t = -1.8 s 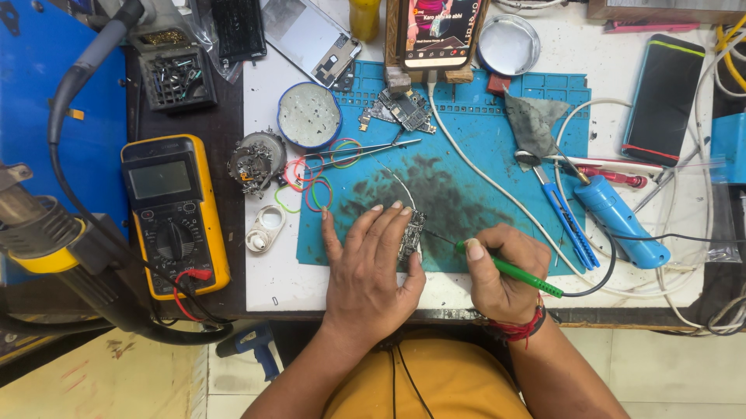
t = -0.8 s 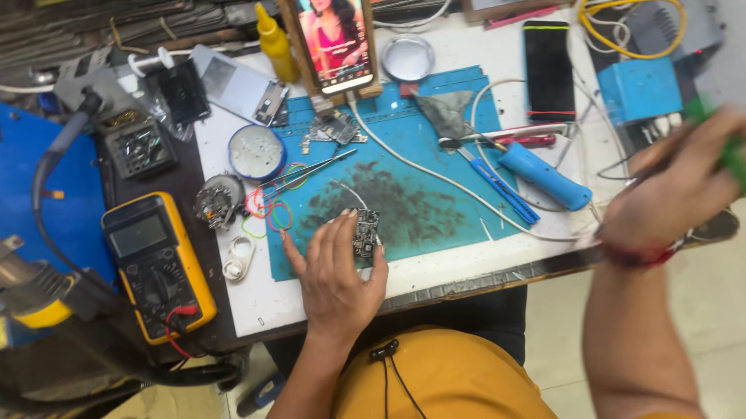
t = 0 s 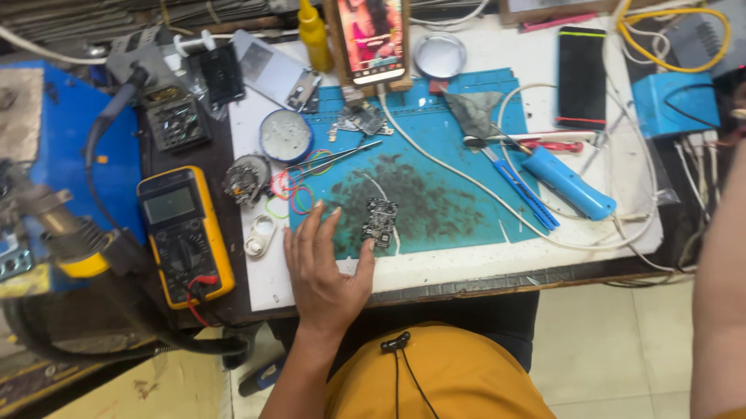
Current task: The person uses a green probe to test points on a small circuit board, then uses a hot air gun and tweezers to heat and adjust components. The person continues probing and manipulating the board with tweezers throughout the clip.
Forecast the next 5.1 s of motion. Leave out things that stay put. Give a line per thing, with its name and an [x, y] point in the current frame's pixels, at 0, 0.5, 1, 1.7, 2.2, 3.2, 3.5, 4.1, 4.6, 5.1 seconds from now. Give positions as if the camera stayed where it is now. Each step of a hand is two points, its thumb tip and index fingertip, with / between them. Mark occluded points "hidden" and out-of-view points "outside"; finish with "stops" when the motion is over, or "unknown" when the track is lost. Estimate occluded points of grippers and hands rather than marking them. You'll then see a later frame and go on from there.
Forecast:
small black circuit board: [379, 221] [379, 221] [379, 221] [379, 221] [379, 221] [373, 210] [383, 195] [385, 202] stops
black hot air gun with yellow collar: [86, 263] [86, 263] [86, 263] [73, 254] [50, 238] [248, 270] [274, 245] [271, 252] [270, 256] [308, 170]
metal tweezers: [336, 156] [336, 156] [336, 156] [336, 156] [336, 156] [336, 156] [336, 156] [324, 142] [338, 138] [465, 200]
left hand: [368, 243]/[335, 211] [355, 249]/[333, 223] [87, 317]/[151, 258] [90, 312]/[135, 277] [67, 310]/[123, 280] [172, 362]/[183, 317] [259, 226]/[250, 239] [232, 243]/[242, 256] [206, 248]/[228, 263] [291, 122]/[290, 140]

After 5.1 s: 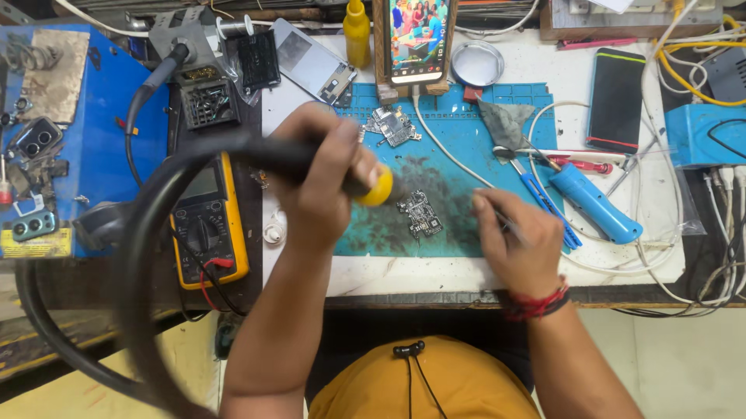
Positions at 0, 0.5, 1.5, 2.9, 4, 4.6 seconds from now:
black hot air gun with yellow collar: [361, 179] [352, 161] [346, 159] [348, 162] stops
metal tweezers: [504, 221] [443, 204] [442, 217] stops
left hand: [344, 128]/[339, 146] [337, 94]/[335, 117] [336, 93]/[332, 117] [338, 97]/[334, 120] stops
right hand: [471, 200]/[476, 195] [428, 232]/[439, 197] [434, 227]/[436, 210] [432, 228]/[432, 213] stops

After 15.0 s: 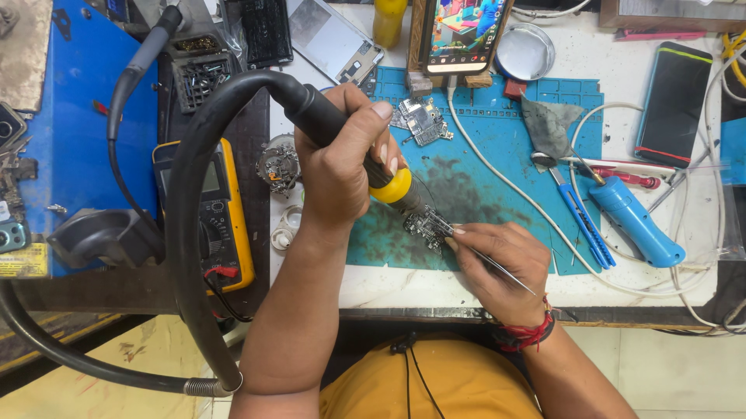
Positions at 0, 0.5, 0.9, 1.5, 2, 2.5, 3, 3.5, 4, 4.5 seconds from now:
black hot air gun with yellow collar: [385, 179] [385, 177] [383, 178] [387, 181] [386, 180] [386, 180] [385, 180] [383, 178] [365, 203] outside
metal tweezers: [481, 253] [481, 253] [482, 253] [483, 255] [481, 255] [481, 255] [484, 256] [501, 245] [510, 248] [508, 270]
left hand: [380, 106]/[370, 135] [379, 104]/[369, 133] [380, 105]/[368, 133] [380, 110]/[370, 136] [379, 109]/[369, 135] [380, 109]/[370, 136] [377, 109]/[367, 136] [359, 108]/[356, 131] [240, 212]/[294, 213] outside/[69, 318]
right hand: [455, 245]/[459, 232] [455, 244]/[459, 231] [455, 246]/[459, 232] [456, 247]/[460, 233] [456, 248]/[460, 234] [456, 247]/[459, 234] [456, 248]/[461, 234] [475, 230]/[482, 218] [482, 232]/[492, 220] [476, 256]/[486, 242]

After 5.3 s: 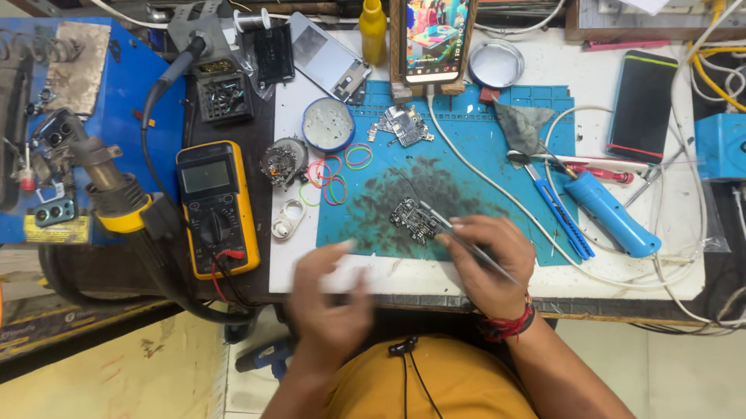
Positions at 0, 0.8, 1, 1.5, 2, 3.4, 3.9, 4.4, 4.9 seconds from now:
green-handled probe (soldering iron): hidden outside outside outside [705, 216] [469, 247] stops
small black circuit board: [416, 220] [416, 220] [416, 220] [413, 220] [417, 225] [426, 235] stops
metal tweezers: [469, 244] [356, 233] [345, 227] [349, 232] [344, 223] [371, 240] stops
left hand: [349, 272]/[340, 253] [385, 241]/[377, 229] [377, 231]/[368, 218] [380, 231]/[372, 219] [371, 223]/[364, 213] [398, 230]/[390, 224] stops
right hand: [445, 240]/[457, 229] [701, 234]/[707, 216] outside outside [743, 185]/[740, 184] [458, 244]/[465, 242] stops

